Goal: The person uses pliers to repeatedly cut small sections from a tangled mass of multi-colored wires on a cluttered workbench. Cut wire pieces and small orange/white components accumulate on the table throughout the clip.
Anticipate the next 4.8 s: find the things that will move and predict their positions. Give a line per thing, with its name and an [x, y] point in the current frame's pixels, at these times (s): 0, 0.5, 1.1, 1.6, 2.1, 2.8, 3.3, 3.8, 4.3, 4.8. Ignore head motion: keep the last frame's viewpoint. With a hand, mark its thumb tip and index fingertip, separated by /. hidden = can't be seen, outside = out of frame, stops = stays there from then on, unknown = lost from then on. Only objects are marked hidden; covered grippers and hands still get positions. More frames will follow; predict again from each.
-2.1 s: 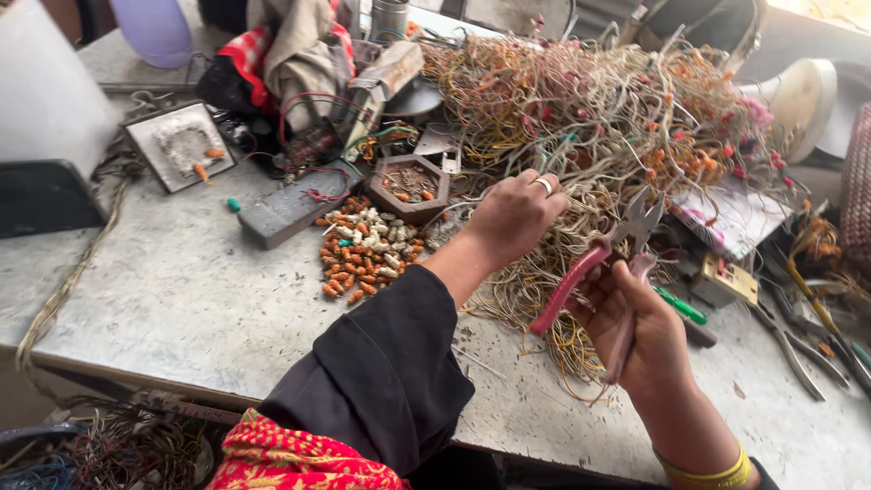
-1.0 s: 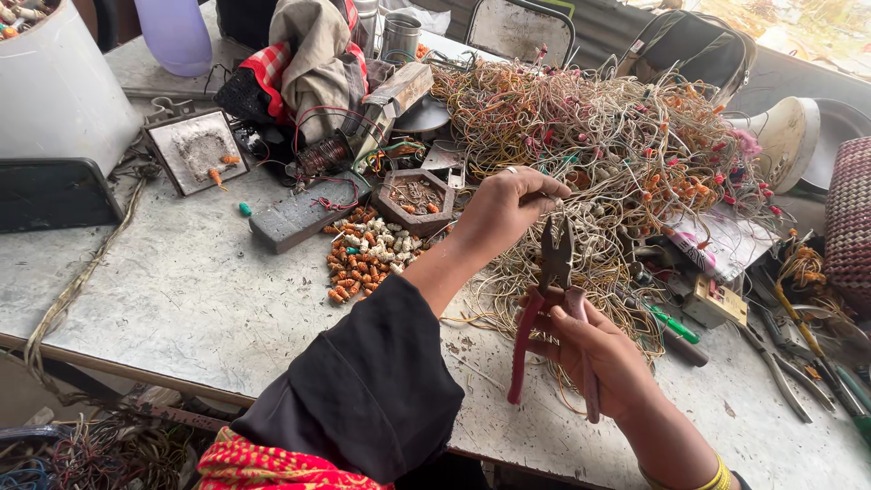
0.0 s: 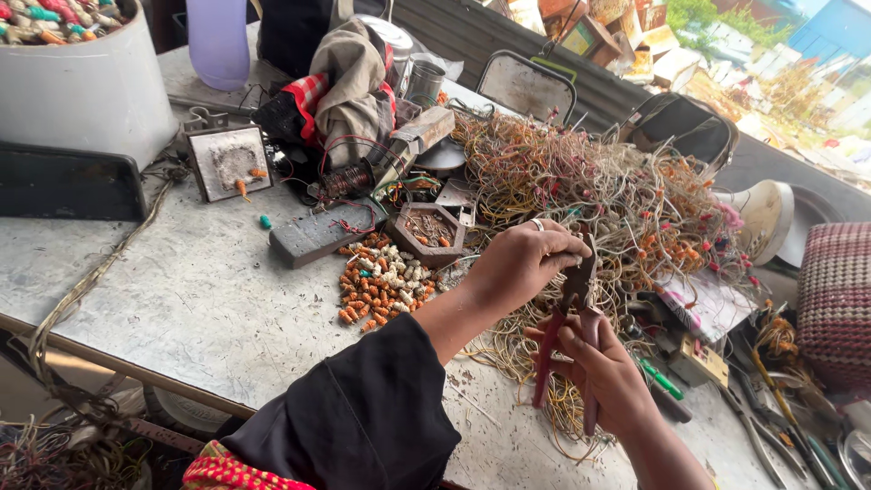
red-handled pliers: [573, 306] [584, 318] [554, 326] [570, 321] [577, 327] [591, 335] [629, 329] [669, 324] [655, 326] [651, 326]
small white wire connector: [581, 259] [586, 274] [562, 249] [597, 287] [606, 291] [604, 293] [487, 229] hidden hidden hidden
left hand: [577, 260]/[585, 248] [582, 277]/[591, 265] [559, 244]/[557, 237] [589, 291]/[600, 278] [603, 297]/[607, 281] [597, 298]/[607, 285] [488, 232]/[494, 225] [519, 261]/[540, 252] [555, 330]/[556, 316] [551, 327]/[559, 328]
right hand: [568, 329]/[561, 310] [574, 332]/[570, 331] [562, 353]/[540, 333] [577, 347]/[554, 318] [575, 352]/[561, 329] [587, 352]/[550, 330] [620, 337]/[601, 306] [669, 332]/[649, 312] [655, 331]/[630, 309] [652, 332]/[626, 309]

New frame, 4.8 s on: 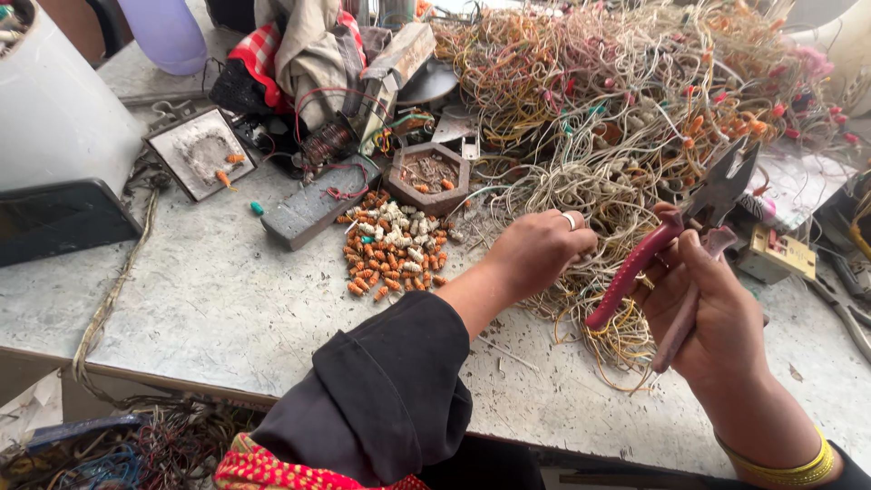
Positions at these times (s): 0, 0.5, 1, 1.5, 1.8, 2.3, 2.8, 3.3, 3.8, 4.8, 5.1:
red-handled pliers: [695, 226] [656, 232] [610, 257] [575, 272] [579, 267] [581, 269] [584, 269] [567, 279] [576, 270] [585, 277] [596, 281]
small white wire connector: hidden hidden [554, 190] [566, 180] [576, 185] [583, 220] [584, 218] [532, 166] [562, 192] [585, 222] [587, 223]
left hand: [578, 247]/[586, 247] [577, 244]/[599, 242] [556, 203]/[558, 186] [565, 188]/[566, 170] [564, 197]/[573, 182] [580, 228]/[586, 211] [575, 220]/[582, 209] [524, 165]/[526, 154] [555, 194]/[565, 184] [577, 232]/[583, 215] [581, 233]/[588, 217]
right hand: [696, 234]/[662, 211] [661, 241]/[632, 224] [613, 271]/[581, 249] [585, 289]/[555, 267] [585, 288]/[564, 260] [590, 286]/[564, 267] [594, 286]/[568, 266] [579, 307]/[552, 285] [586, 298]/[561, 275] [597, 301]/[571, 276] [605, 296]/[586, 292]

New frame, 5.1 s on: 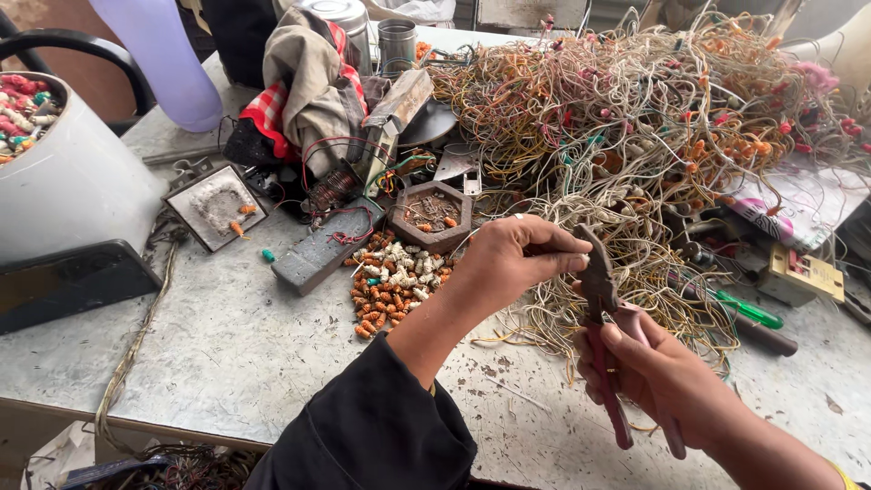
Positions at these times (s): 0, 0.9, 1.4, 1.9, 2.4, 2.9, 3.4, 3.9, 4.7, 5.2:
red-handled pliers: [604, 310] [585, 312] [594, 309] [607, 306] [614, 311] [635, 301] [679, 282] [704, 277] [631, 294] [613, 303]
small white wire connector: [585, 256] [546, 203] [614, 241] [621, 250] [621, 261] hidden hidden hidden hidden hidden
left hand: [579, 266]/[586, 249] [546, 212]/[543, 182] [602, 264]/[623, 237] [606, 270]/[630, 239] [618, 269]/[624, 245] [560, 213]/[568, 204] [420, 246]/[421, 243] [581, 239]/[607, 234] [550, 218]/[550, 219] [549, 214]/[554, 205]
right hand: [614, 327]/[596, 322] [601, 346]/[568, 307] [606, 340]/[576, 306] [608, 336]/[586, 312] [608, 328]/[600, 331] [634, 312]/[596, 297] [692, 289]/[641, 273] [723, 289]/[685, 277] [644, 309]/[620, 308] [628, 320]/[586, 305]

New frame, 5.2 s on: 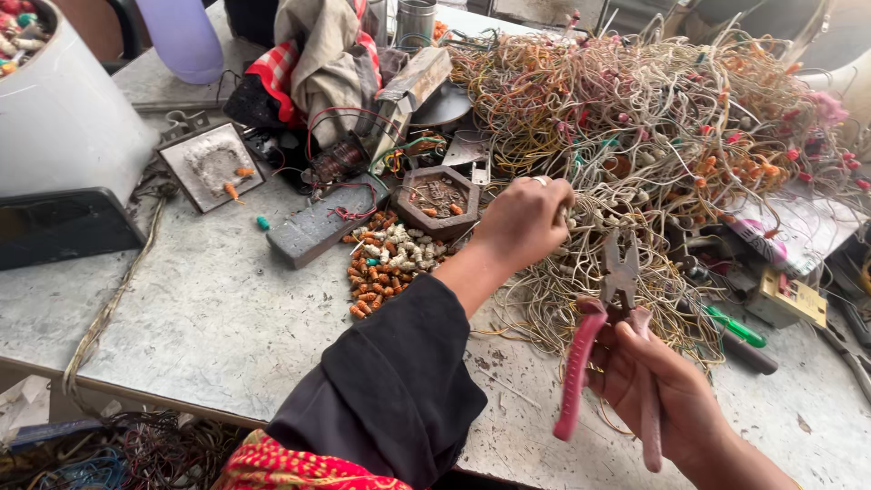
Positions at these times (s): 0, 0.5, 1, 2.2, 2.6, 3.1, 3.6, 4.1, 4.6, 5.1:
red-handled pliers: [615, 308] [605, 311] [606, 313] [630, 303] [630, 305] [630, 307] [636, 300] [582, 309] [598, 306] [613, 312]
small white wire connector: [568, 214] [585, 200] [619, 239] [635, 253] [647, 249] [647, 255] [620, 236] [590, 212] [632, 269] [640, 279]
left hand: [558, 211]/[564, 202] [584, 204]/[584, 194] [619, 243]/[611, 227] [626, 262]/[632, 245] [638, 259]/[651, 237] [644, 267]/[648, 242] [618, 244]/[619, 228] [580, 222]/[595, 196] [608, 282]/[638, 262] [623, 283]/[645, 268]
right hand: [630, 326]/[587, 307] [619, 332]/[582, 306] [618, 333]/[584, 301] [637, 336]/[610, 296] [633, 341]/[610, 302] [625, 339]/[609, 313] [628, 321]/[612, 306] [596, 338]/[569, 321] [603, 344]/[578, 305] [606, 339]/[586, 322]

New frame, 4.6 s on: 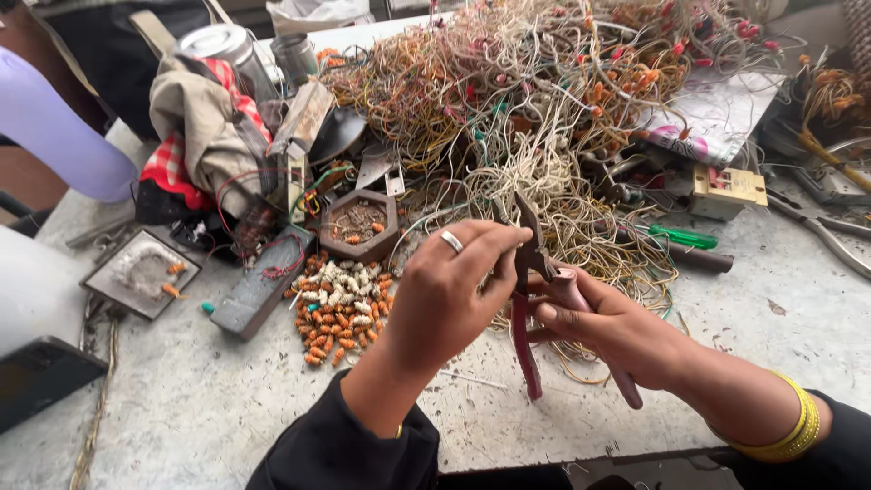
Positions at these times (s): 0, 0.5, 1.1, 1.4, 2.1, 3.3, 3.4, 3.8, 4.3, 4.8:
red-handled pliers: [536, 272] [550, 274] [581, 258] [613, 244] [620, 245] [535, 296] [537, 290] [552, 279] [563, 282] [564, 285]
small white wire connector: hidden hidden hidden hidden hidden [507, 216] [513, 223] [535, 235] [538, 234] [544, 237]
left hand: [510, 256]/[523, 230] [525, 252]/[535, 232] [458, 213]/[456, 206] [349, 268]/[354, 267] [515, 242]/[519, 246] [504, 221]/[501, 206] [509, 228]/[506, 213] [530, 247]/[527, 229] [535, 243]/[534, 226] [541, 249]/[541, 229]
right hand: [547, 309]/[523, 276] [548, 303]/[531, 291] [580, 275]/[546, 244] [613, 257]/[575, 231] [632, 253]/[578, 245] [546, 316]/[507, 289] [549, 312]/[514, 284] [560, 302]/[534, 286] [561, 296]/[529, 285] [561, 320]/[541, 326]

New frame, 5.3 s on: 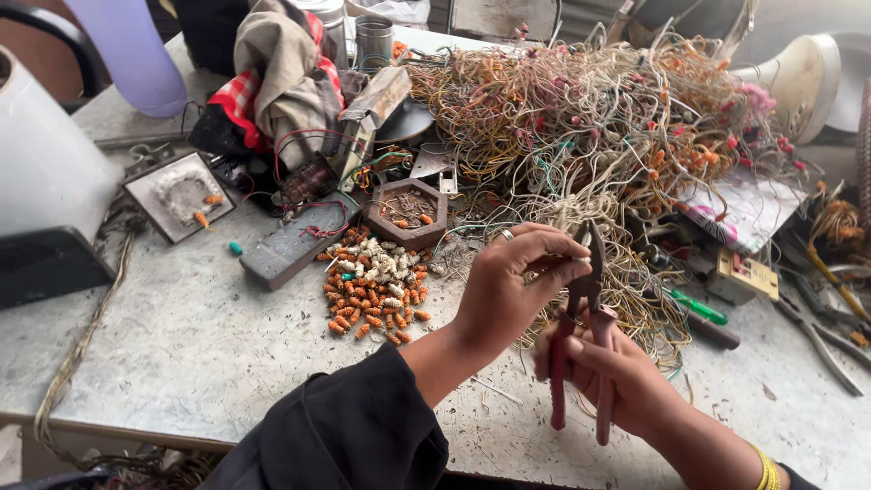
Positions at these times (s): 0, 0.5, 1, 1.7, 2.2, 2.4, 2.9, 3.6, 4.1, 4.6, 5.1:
red-handled pliers: [584, 309] [572, 299] [570, 302] [564, 272] [552, 279] [551, 287] [555, 285] [559, 285] [563, 288] [565, 289] [569, 297]
small white wire connector: [585, 261] [565, 242] [571, 249] [550, 225] [529, 201] [535, 207] [553, 230] [561, 243] [556, 253] [557, 246] [569, 256]
left hand: [585, 271]/[581, 255] [565, 251]/[559, 239] [573, 265]/[566, 253] [552, 235]/[546, 223] [529, 209]/[537, 194] [530, 214]/[537, 198] [546, 238]/[554, 220] [550, 248]/[561, 234] [556, 258]/[560, 242] [555, 260]/[562, 239] [565, 264]/[574, 249]
right hand: [575, 344]/[554, 328] [579, 354]/[552, 295] [574, 358]/[551, 303] [564, 283]/[546, 288] [554, 310]/[541, 285] [551, 321]/[540, 289] [560, 325]/[549, 277] [569, 324]/[555, 277] [567, 303]/[545, 304] [566, 310]/[557, 300] [555, 316]/[541, 324]

